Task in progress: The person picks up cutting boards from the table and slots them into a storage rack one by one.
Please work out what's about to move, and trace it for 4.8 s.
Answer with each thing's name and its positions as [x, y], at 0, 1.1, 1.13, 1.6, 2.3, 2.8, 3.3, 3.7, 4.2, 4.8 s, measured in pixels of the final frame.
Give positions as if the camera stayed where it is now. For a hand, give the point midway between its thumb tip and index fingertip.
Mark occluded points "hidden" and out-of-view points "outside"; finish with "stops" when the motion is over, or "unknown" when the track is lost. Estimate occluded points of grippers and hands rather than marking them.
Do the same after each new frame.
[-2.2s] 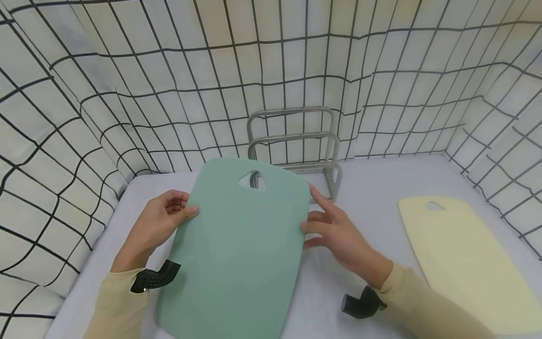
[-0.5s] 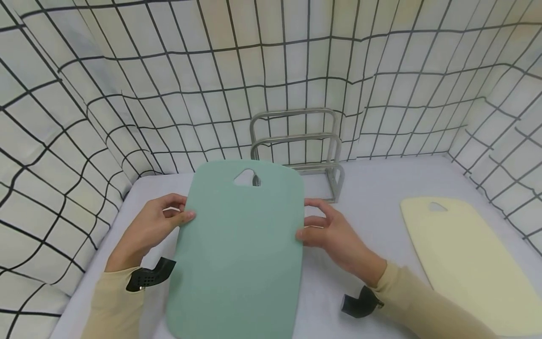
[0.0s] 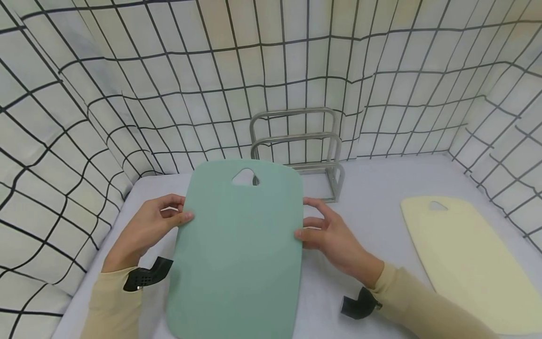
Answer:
green cutting board: [239, 248] [245, 244] [245, 244] [245, 243] [242, 242] [241, 241] [241, 244] [237, 241] [231, 235] [224, 230]
left hand: [184, 208] [188, 210] [188, 210] [186, 209] [183, 207] [180, 206] [181, 209] [176, 207] [167, 204] [157, 200]
right hand: [286, 216] [289, 212] [290, 212] [291, 213] [290, 213] [290, 212] [289, 214] [284, 211] [279, 204] [272, 200]

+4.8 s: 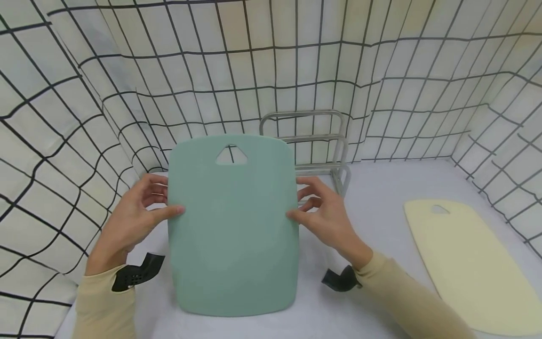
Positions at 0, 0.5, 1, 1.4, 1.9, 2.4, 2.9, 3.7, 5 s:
green cutting board: [234, 226] [229, 223] [224, 220] [220, 218] [215, 214] [211, 210] [209, 208] [203, 204] [200, 195]
left hand: [169, 195] [162, 193] [156, 191] [153, 190] [144, 188] [140, 188] [137, 187] [130, 184] [125, 179]
right hand: [281, 197] [276, 194] [272, 192] [269, 189] [264, 187] [261, 184] [259, 182] [253, 179] [252, 173]

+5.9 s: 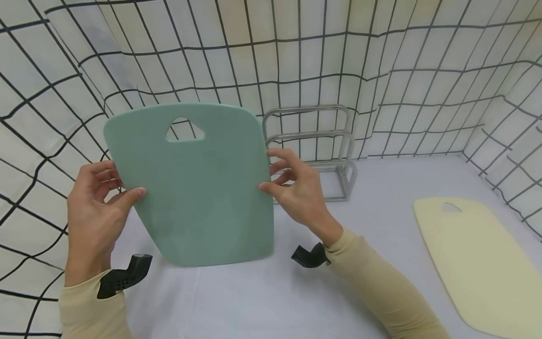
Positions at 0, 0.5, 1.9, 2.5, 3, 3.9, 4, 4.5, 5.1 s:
green cutting board: [198, 191] [199, 190] [201, 186] [203, 185] [203, 185] [201, 180] [201, 178] [196, 173] [189, 172]
left hand: [124, 177] [124, 176] [124, 174] [128, 173] [130, 170] [129, 164] [128, 162] [124, 159] [119, 159]
right hand: [254, 171] [254, 169] [256, 163] [257, 164] [258, 161] [255, 156] [254, 155] [249, 153] [245, 153]

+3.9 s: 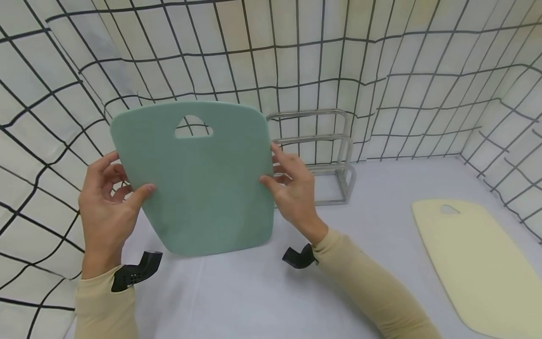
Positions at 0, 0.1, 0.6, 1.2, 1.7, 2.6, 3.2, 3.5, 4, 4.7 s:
green cutting board: [202, 185] [201, 182] [196, 178] [190, 177] [190, 177] [194, 174] [195, 169] [193, 168] stops
left hand: [130, 169] [129, 168] [125, 165] [119, 165] [118, 165] [125, 159] [128, 154] [126, 154] [122, 153] [121, 153]
right hand: [254, 160] [254, 159] [249, 158] [245, 157] [245, 156] [249, 154] [250, 153] [248, 153] [246, 152] [245, 150]

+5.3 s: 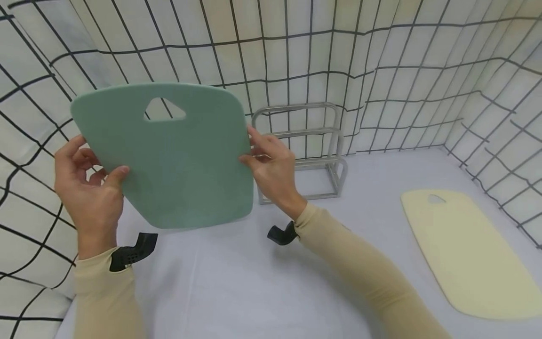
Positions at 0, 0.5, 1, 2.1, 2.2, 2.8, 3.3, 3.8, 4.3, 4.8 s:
green cutting board: [174, 161] [171, 161] [172, 160] [168, 156] [168, 156] [164, 153] [163, 149] [163, 146] [165, 144] [166, 142]
left hand: [100, 151] [95, 151] [95, 151] [87, 146] [86, 145] [82, 142] [80, 138] [82, 136] [84, 134] [86, 132]
right hand: [233, 142] [229, 140] [229, 138] [227, 132] [226, 131] [223, 128] [222, 125] [222, 122] stops

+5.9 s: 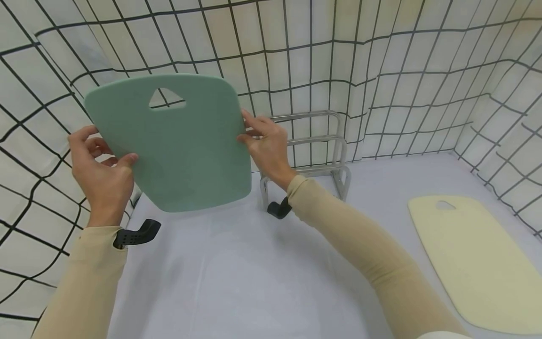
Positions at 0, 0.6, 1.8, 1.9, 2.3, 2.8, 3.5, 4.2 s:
green cutting board: [179, 147] [179, 144] [185, 139] [185, 139] [188, 138] [191, 136] [195, 134] [199, 133]
left hand: [108, 138] [109, 136] [116, 130] [117, 130] [120, 129] [125, 126] [130, 125] [135, 124]
right hand: [230, 124] [230, 121] [235, 116] [236, 116] [237, 114] [240, 112] [243, 111] [249, 109]

